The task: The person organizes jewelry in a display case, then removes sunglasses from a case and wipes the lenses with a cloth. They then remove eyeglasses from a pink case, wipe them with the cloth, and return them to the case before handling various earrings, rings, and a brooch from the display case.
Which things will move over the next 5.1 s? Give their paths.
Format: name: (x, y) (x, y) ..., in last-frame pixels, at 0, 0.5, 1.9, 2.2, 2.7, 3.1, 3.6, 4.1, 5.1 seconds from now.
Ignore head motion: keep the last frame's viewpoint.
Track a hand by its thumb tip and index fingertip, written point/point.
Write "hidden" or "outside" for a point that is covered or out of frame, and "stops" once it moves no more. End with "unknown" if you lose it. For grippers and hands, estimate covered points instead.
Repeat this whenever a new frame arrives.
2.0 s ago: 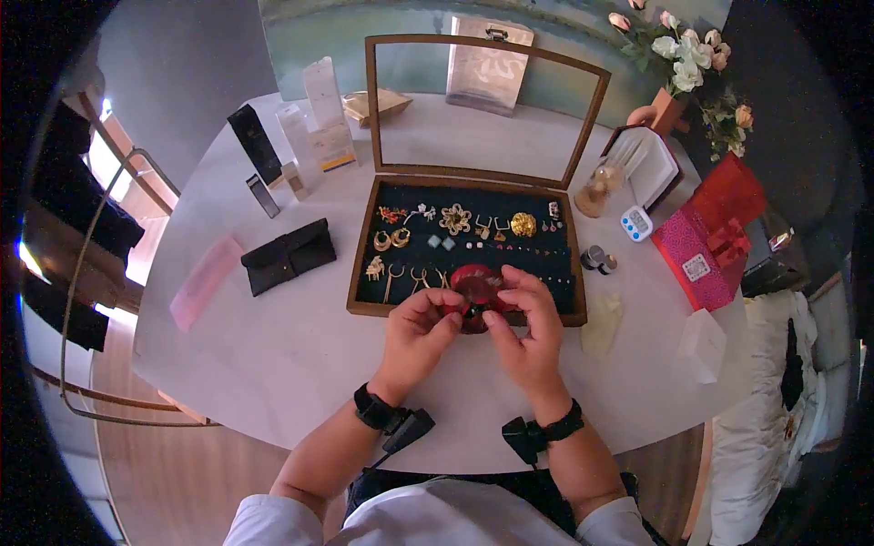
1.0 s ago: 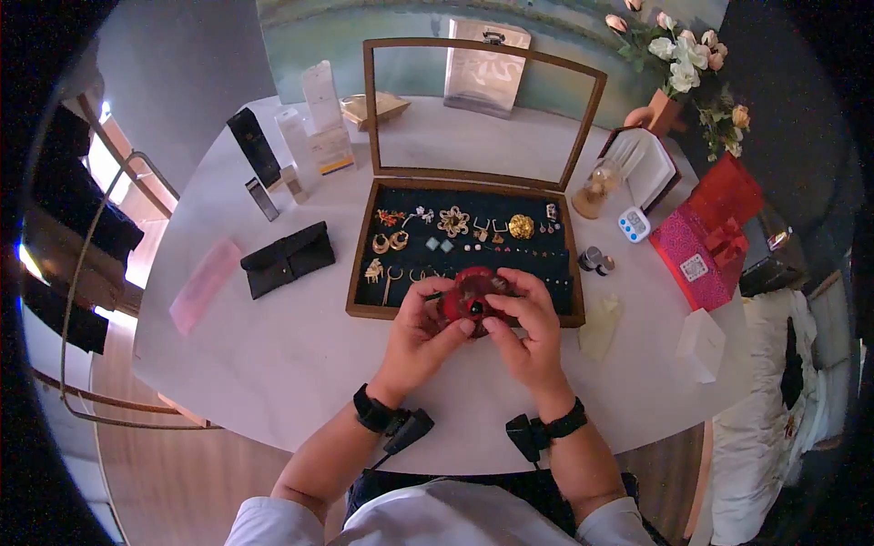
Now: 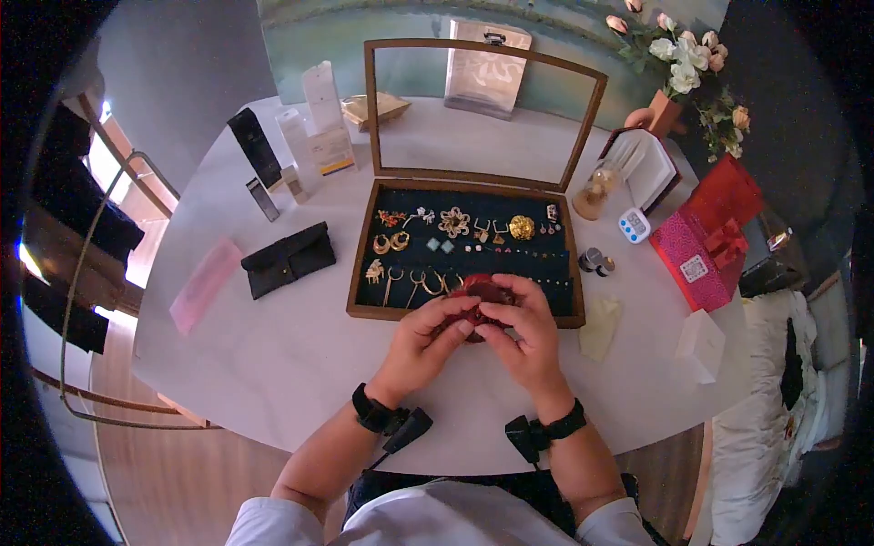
red rose brooch: (479, 302) (478, 304) (472, 302) (471, 298) (474, 307) (482, 317) (478, 311) (483, 319) (478, 326)
left hand: (467, 328)/(476, 302) (466, 326)/(466, 304) (462, 316)/(460, 281) (460, 310)/(460, 277) (476, 337)/(471, 292) (472, 340)/(480, 306) (455, 329)/(445, 327) (464, 338)/(445, 327) (482, 362)/(469, 312)
right hand: (476, 330)/(485, 307) (476, 330)/(482, 303) (495, 311)/(499, 277) (490, 311)/(500, 282) (500, 313)/(508, 289) (498, 328)/(510, 313) (493, 334)/(502, 328) (499, 337)/(501, 318) (479, 335)/(507, 322)

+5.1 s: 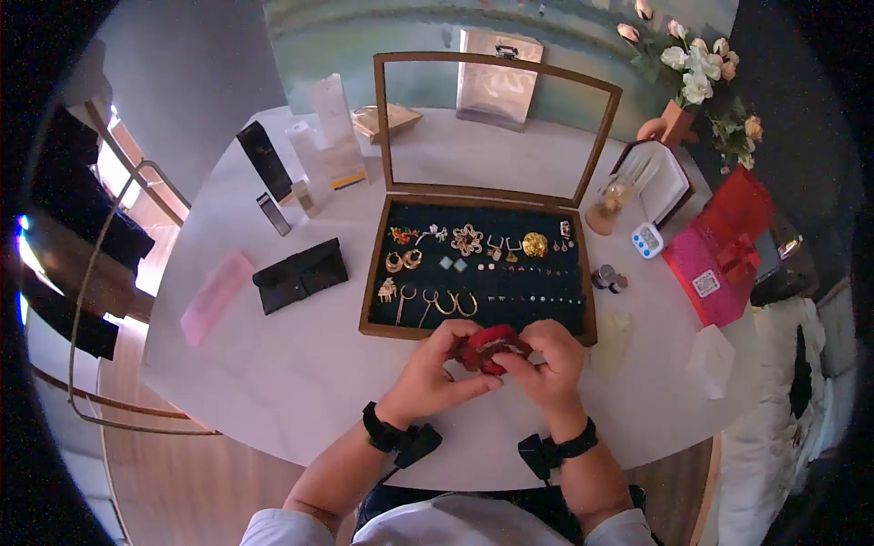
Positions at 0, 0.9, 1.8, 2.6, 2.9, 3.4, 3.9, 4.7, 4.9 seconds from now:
red rose brooch: (490, 349) (346, 220) (348, 218) stops
left hand: (493, 384)/(482, 335) (346, 222)/(345, 201) (347, 220)/(341, 206) (346, 215)/(333, 198) (367, 290)/(362, 266) (505, 351)/(515, 326) (494, 349)/(507, 320) (542, 425)/(547, 381) (547, 436)/(551, 406)
right hand: (491, 357)/(519, 345) (494, 350)/(495, 347) (480, 362)/(485, 359) (478, 364)/(481, 358) (484, 352)/(494, 354) (512, 334)/(515, 335) (499, 339)/(504, 335) (536, 264)/(533, 270) (539, 263)/(536, 269)

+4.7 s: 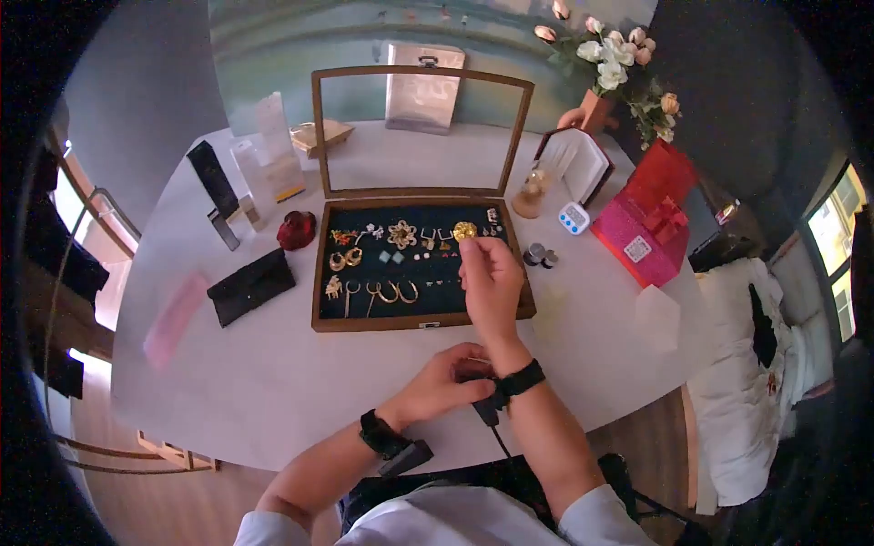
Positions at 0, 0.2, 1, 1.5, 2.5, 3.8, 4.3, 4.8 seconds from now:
left hand: (495, 387)/(493, 350) (503, 398)/(503, 373) (503, 393)/(502, 379) (504, 388)/(507, 372) (423, 304)/(428, 310) (374, 257)/(389, 263) (515, 387)/(504, 357) (519, 398)/(515, 379)
right hand: (465, 242)/(463, 249) (467, 240)/(466, 247) (441, 310)/(450, 303) (440, 290)/(446, 287) (443, 349)/(446, 342) (367, 428)/(357, 406) (499, 245)/(486, 248) (472, 277)/(479, 265)

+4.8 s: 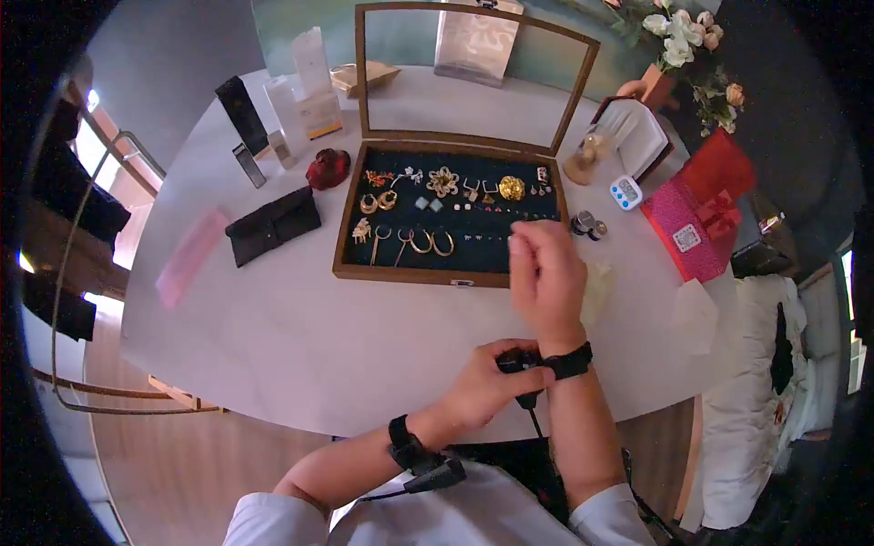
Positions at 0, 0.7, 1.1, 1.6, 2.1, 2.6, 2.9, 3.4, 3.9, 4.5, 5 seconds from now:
dark metal ring: (521, 271) (521, 271) (521, 271) (521, 271) (525, 268) (530, 265) (494, 264) (473, 283) (469, 277) (468, 275) (475, 282)
left hand: (551, 379)/(548, 356) (444, 292)/(447, 283) (431, 280)/(430, 270) (392, 254)/(389, 245) (371, 246)/(368, 243) (391, 252)/(390, 244) (475, 271)/(476, 253) (482, 297)/(479, 270) (466, 289)/(468, 268) (460, 276)/(467, 275) (463, 279)/(475, 279)
right hand: (520, 234)/(530, 221) (560, 254)/(549, 256) (499, 267)/(504, 260) (559, 267)/(563, 262) (502, 285)/(519, 273) (517, 266)/(522, 253) (503, 264)/(501, 254) (483, 270)/(477, 277) (479, 282)/(471, 271) (474, 290)/(469, 268) (479, 288)/(478, 278)

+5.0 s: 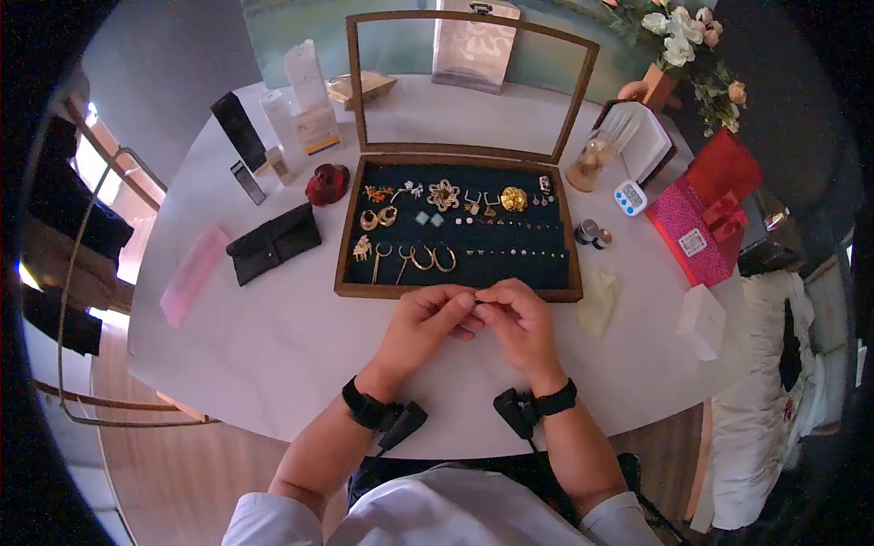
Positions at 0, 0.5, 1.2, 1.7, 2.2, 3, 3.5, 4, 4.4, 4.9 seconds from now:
dark metal ring: (477, 300) (476, 298) (476, 301) (478, 304) (477, 300) (465, 294) (452, 282) (453, 287) (462, 296) hidden
pale yellow cleaning cloth: (597, 302) (597, 302) (597, 302) (597, 302) (597, 302) (594, 298) (603, 291) (496, 271) (477, 291) (448, 292)
left hand: (465, 297)/(477, 296) (468, 307)/(474, 294) (466, 309)/(472, 293) (473, 308)/(482, 304) (462, 300)/(476, 303) (457, 297)/(469, 284) (444, 286)/(458, 272) (447, 294)/(457, 278) (454, 301)/(467, 293) (446, 283)/(436, 264)
right hand: (481, 305)/(480, 295) (481, 309)/(477, 291) (479, 310)/(477, 292) (488, 299)/(478, 295) (485, 306)/(474, 286) (616, 277)/(622, 262) (624, 259)/(617, 258) (518, 250)/(510, 243) (498, 259)/(486, 257) (487, 278)/(463, 268)

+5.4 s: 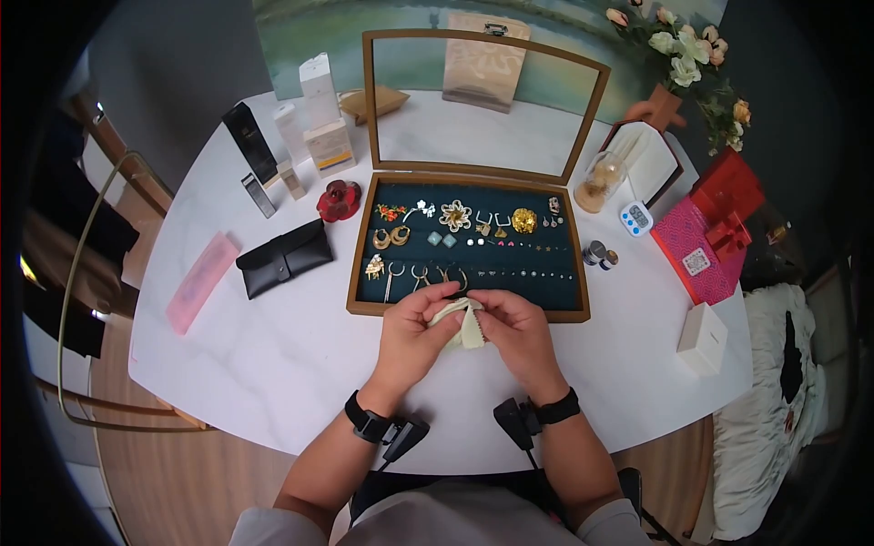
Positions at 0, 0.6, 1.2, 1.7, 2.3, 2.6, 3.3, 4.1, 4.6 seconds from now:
left hand: (458, 314)/(456, 285) (450, 311)/(460, 291) (460, 318)/(477, 308) (465, 328)/(482, 309) (468, 332)/(486, 304) (471, 331)/(484, 306) (474, 331)/(482, 305) (470, 320)/(481, 310) (456, 311)/(467, 318)
right hand: (474, 314)/(468, 296) (500, 295)/(485, 294) (490, 315)/(477, 289) (490, 307)/(473, 298) (493, 319)/(476, 299) (488, 316)/(473, 305) (486, 309)/(487, 309) (486, 307)/(479, 296) (474, 321)/(467, 309)

